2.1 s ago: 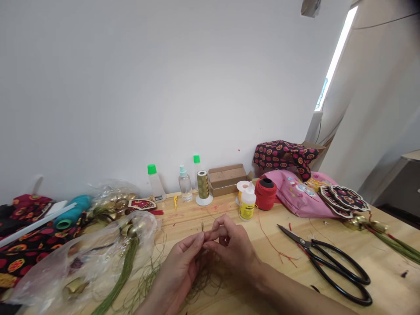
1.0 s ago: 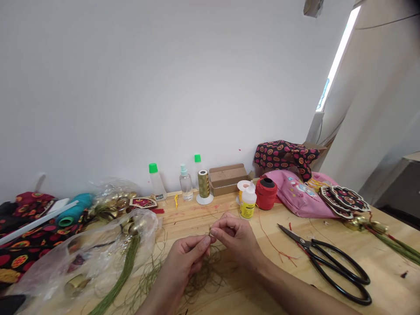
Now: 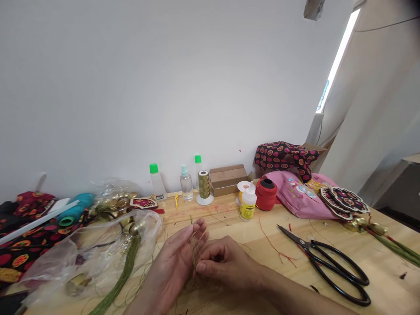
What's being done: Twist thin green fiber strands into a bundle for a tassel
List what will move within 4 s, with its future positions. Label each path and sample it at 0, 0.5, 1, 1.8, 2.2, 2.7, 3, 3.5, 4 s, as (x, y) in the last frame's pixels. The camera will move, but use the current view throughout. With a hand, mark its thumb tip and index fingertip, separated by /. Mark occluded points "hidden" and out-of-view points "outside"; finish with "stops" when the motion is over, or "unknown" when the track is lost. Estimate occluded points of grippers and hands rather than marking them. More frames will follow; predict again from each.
bundle of thin green fiber strands: (194, 258) (191, 262) (199, 260) (198, 263) (200, 261) (203, 259) (204, 259) (206, 267) (212, 245)
left hand: (194, 229)/(197, 226) (177, 224)/(177, 225) (192, 229)/(194, 232) (200, 232)/(201, 234) (198, 228)/(202, 223) (206, 231)/(214, 224) (209, 231)/(217, 225) (216, 234)/(224, 233) (215, 245)/(222, 259)
right hand: (197, 270)/(193, 285) (237, 232)/(236, 234) (236, 232)/(233, 237) (225, 215)/(228, 219) (217, 226)/(221, 217) (208, 234)/(214, 222) (208, 235)/(213, 225) (210, 233)/(204, 232) (224, 215)/(229, 230)

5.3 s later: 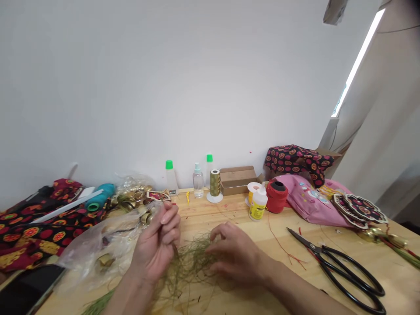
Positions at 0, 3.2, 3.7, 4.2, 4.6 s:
bundle of thin green fiber strands: (186, 262) (192, 247) (192, 246) (193, 245) (208, 234)
right hand: (212, 269)/(206, 254) (217, 252)/(213, 259) (217, 255)/(216, 253) (215, 246)/(213, 260) (221, 237)/(220, 253)

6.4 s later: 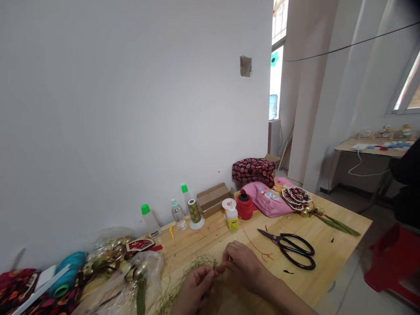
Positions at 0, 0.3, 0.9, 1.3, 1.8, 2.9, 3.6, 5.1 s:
left hand: (217, 270)/(217, 279) (214, 271)/(218, 279) (202, 264)/(208, 267) (199, 265)/(203, 267) (205, 264)/(210, 268) (198, 263)/(204, 256) (199, 263)/(206, 260) (203, 266)/(213, 264)
right hand: (227, 261)/(226, 265) (224, 259)/(222, 262) (217, 287)/(214, 293) (208, 278)/(202, 269) (211, 254)/(207, 263) (206, 264)/(205, 269) (202, 275)/(203, 281) (205, 284)/(201, 289)

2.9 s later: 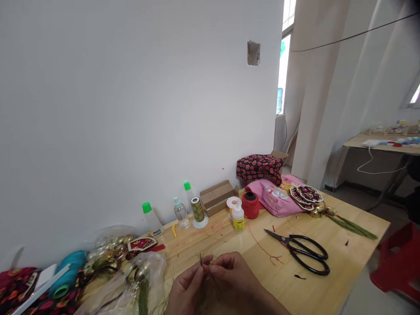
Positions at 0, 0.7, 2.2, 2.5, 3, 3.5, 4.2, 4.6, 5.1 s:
bundle of thin green fiber strands: (201, 262) (205, 264) (207, 266) (205, 265) (208, 265) (201, 263) (204, 272) (207, 276) (203, 279)
left hand: (203, 268)/(209, 259) (204, 267)/(211, 263) (209, 272)/(218, 269) (206, 273)/(213, 274) (215, 274)/(222, 267) (202, 265)/(208, 264) (198, 265)/(204, 260) (203, 261)/(209, 252) (196, 267)/(199, 261)
right hand: (212, 270)/(210, 274) (207, 280)/(208, 286) (211, 289)/(207, 295) (210, 280)/(209, 288) (213, 278)/(211, 289) (214, 282)/(211, 287) (211, 253)/(211, 254) (210, 259)/(199, 272) (212, 268)/(204, 275)

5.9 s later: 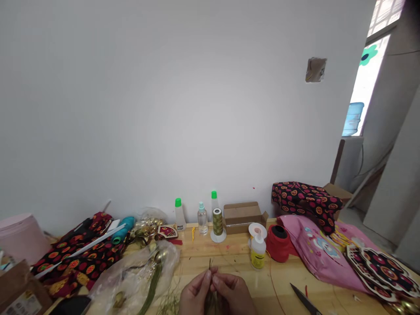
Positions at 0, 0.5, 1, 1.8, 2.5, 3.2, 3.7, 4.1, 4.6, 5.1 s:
bundle of thin green fiber strands: (212, 293) (212, 292) (212, 294) (213, 295) (213, 297) (211, 297) (212, 297) (214, 295) (214, 292) (215, 282)
left hand: (211, 273)/(215, 269) (212, 272)/(215, 270) (212, 272)/(215, 269) (211, 273)/(215, 269) (213, 273)/(216, 269) (210, 272)/(213, 268) (211, 272)/(212, 267) (213, 275)/(217, 272) (211, 276)/(215, 273) (218, 286)/(220, 295)
right hand: (215, 278)/(212, 289) (212, 279)/(211, 292) (214, 277)/(212, 289) (213, 276)/(211, 287) (212, 276)/(212, 289) (211, 277)/(210, 292) (215, 274)/(212, 286) (214, 276)/(214, 292) (220, 274)/(216, 279) (220, 286)/(218, 294)

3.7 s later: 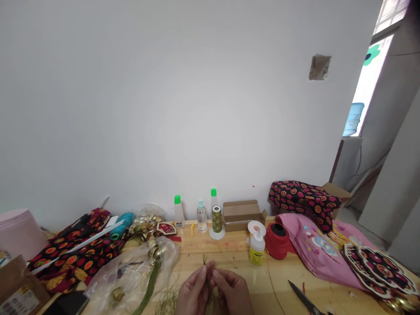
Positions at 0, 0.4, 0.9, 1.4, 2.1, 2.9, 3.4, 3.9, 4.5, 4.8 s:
bundle of thin green fiber strands: (211, 293) (212, 292) (212, 288) (214, 279) (214, 284) (218, 276) (213, 280) (218, 277) stops
left hand: (209, 269)/(210, 264) (212, 272)/(216, 269) (210, 273)/(214, 270) (217, 283)/(218, 292) (216, 281)/(219, 283) (220, 281)/(221, 286) (219, 279)/(220, 295) (219, 280)/(222, 292) (221, 285)/(226, 276) (221, 285)/(226, 278)
right hand: (214, 271)/(211, 283) (213, 273)/(212, 288) (218, 271)/(215, 276) (218, 283)/(216, 291) (220, 271)/(223, 286) (221, 264)/(222, 275) (219, 279)/(216, 294) (226, 268)/(224, 258) (224, 274)/(223, 274) (226, 273)/(225, 276)

